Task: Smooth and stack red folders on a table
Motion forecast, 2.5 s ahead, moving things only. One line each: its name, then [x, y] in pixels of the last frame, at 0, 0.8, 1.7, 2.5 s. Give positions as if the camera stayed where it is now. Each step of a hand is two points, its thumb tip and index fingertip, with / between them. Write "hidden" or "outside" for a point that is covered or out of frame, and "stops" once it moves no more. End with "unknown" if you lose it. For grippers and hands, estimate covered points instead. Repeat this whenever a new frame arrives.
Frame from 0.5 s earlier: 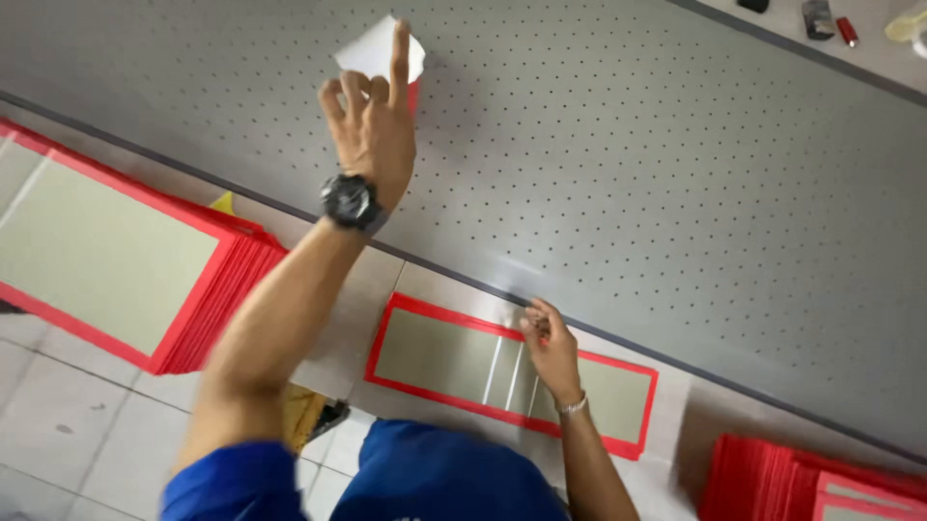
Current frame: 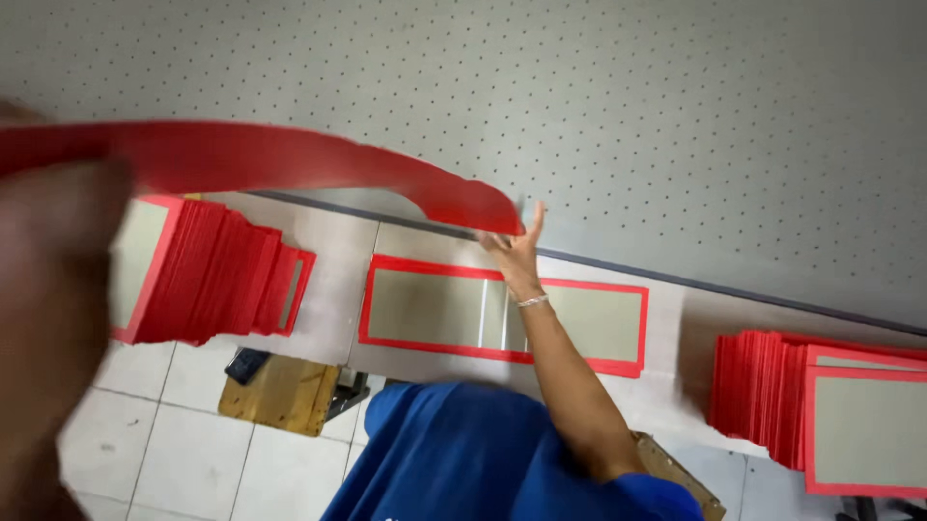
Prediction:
long red paper sheet: [282, 156] [519, 342] [498, 333] [490, 328]
left hand: [111, 182]/[105, 220] [382, 292]/[346, 281] [377, 286]/[362, 289] [376, 292]/[359, 292]
right hand: [487, 241]/[542, 212] [673, 354]/[690, 346] [645, 340]/[656, 326] [625, 323]/[635, 309]

